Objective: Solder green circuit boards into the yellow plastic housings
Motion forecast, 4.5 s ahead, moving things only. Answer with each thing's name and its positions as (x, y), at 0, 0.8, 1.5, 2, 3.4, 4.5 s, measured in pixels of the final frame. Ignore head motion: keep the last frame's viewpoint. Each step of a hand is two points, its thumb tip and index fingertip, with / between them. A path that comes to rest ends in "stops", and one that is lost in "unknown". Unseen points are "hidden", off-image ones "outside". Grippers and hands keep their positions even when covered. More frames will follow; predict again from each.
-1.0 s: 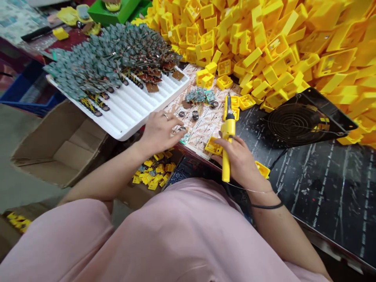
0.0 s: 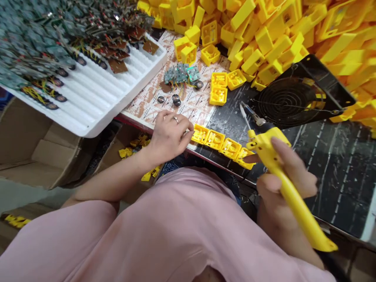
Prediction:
yellow soldering gun: (263, 150) (216, 126) (244, 144) (265, 169) (240, 167) hidden
left hand: (190, 131)/(189, 134) (181, 124)/(180, 126) (190, 132)/(189, 134) (193, 130)/(191, 133) (193, 131)/(191, 132) (185, 132)/(185, 133)

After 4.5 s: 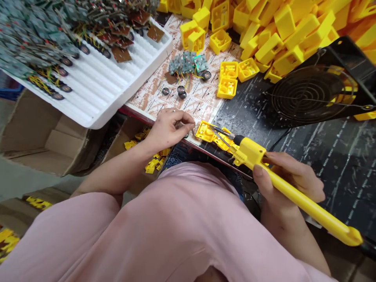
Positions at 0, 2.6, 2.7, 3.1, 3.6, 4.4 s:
yellow soldering gun: hidden (275, 150) (272, 147) (237, 132) (311, 183) (270, 184)
left hand: (191, 125)/(190, 127) (195, 27)/(184, 29) (205, 6)/(188, 15) (200, 98)/(196, 102) (208, 123)/(209, 127) (213, 132)/(207, 134)

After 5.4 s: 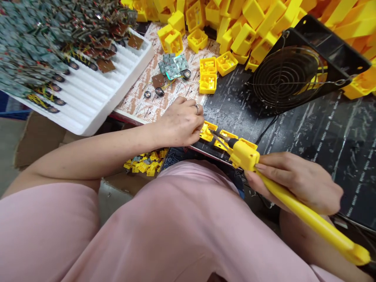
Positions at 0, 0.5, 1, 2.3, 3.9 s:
yellow soldering gun: (260, 171) (260, 173) (265, 165) (245, 165) (276, 159)
left hand: (198, 127)/(194, 128) (199, 128)/(194, 129) (201, 130)/(203, 117) (202, 123)/(197, 128) (202, 123)/(198, 127)
right hand: (249, 173)/(251, 175) (242, 170)/(248, 175) (248, 163)/(280, 144) (233, 163)/(240, 167) (247, 168)/(275, 145)

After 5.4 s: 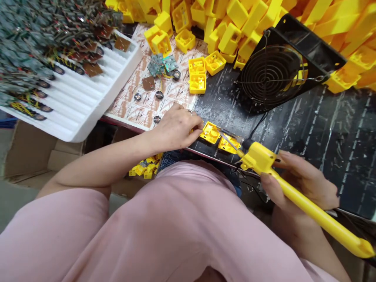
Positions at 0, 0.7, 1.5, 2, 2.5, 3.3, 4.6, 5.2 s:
yellow soldering gun: (273, 172) (265, 173) (252, 175) (263, 179) (256, 176) (245, 173) (270, 164) (231, 127)
right hand: (258, 169)/(277, 154) (249, 170)/(259, 177) (239, 178)/(246, 183) (245, 178)/(255, 182) (241, 175)/(248, 167) (237, 177)/(240, 182) (245, 169)/(258, 140) (212, 139)/(214, 129)

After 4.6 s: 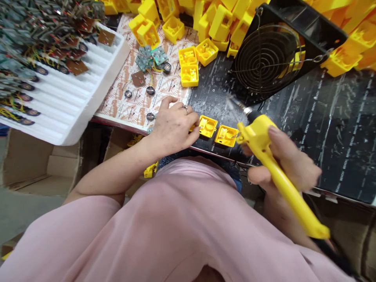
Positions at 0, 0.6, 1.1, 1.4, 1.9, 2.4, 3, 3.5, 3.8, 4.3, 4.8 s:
yellow soldering gun: (267, 155) (226, 120) (258, 163) (246, 160) (253, 158) (262, 150) (217, 117) (226, 112) (222, 109) (213, 99) (233, 160)
yellow plastic housing: (207, 126) (205, 125) (189, 124) stops
yellow plastic housing: (226, 136) (226, 136) (226, 136) (226, 136) (226, 136) (226, 136) (205, 128) (207, 128) (206, 128) (204, 127) (198, 123)
green circuit board with wires: hidden hidden hidden hidden hidden (176, 117) (178, 121) (187, 117) (184, 118) (197, 113) (199, 107)
left hand: (197, 123)/(193, 125) (195, 120)/(196, 122) (200, 116)/(196, 122) (200, 117)/(197, 121) (201, 117)/(198, 122) (178, 115)/(179, 109) (174, 114)/(178, 115) (185, 94)/(194, 90) (177, 117)/(179, 116) (177, 117)/(180, 120) (181, 114)/(182, 119)
right hand: (242, 162)/(254, 131) (207, 133)/(208, 123) (243, 161)/(257, 146) (233, 158)/(240, 161) (239, 158)/(245, 162) (244, 164)/(258, 132) (200, 136)/(203, 120) (200, 135)/(206, 110) (195, 133)/(195, 108) (201, 107)/(201, 97) (220, 161)/(228, 139)

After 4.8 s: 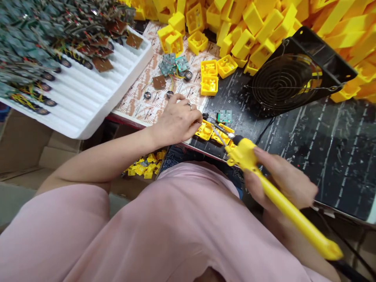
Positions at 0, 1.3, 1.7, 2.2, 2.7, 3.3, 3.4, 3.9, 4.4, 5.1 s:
yellow soldering gun: (254, 168) hidden (257, 140) (253, 136) (260, 135) (258, 138) (263, 136) (273, 134) (277, 140) (296, 138)
yellow plastic housing: (204, 130) (204, 130) (208, 126) (193, 123) stops
yellow plastic housing: (239, 145) (239, 145) (239, 145) (226, 138) (226, 137) (225, 137) (226, 137) (232, 137) stops
green circuit board with wires: (182, 64) (182, 64) (182, 64) (181, 66) (158, 13) (151, 62) (168, 58) (231, 147) (230, 148) (237, 146)
left hand: (198, 120)/(196, 125) (198, 121)/(195, 123) (209, 137)/(222, 124) (168, 76)/(171, 76) outside (157, 82)/(156, 83) (171, 88)/(168, 88) (222, 133)/(225, 118) (234, 129)/(232, 112) (233, 148)/(239, 124)

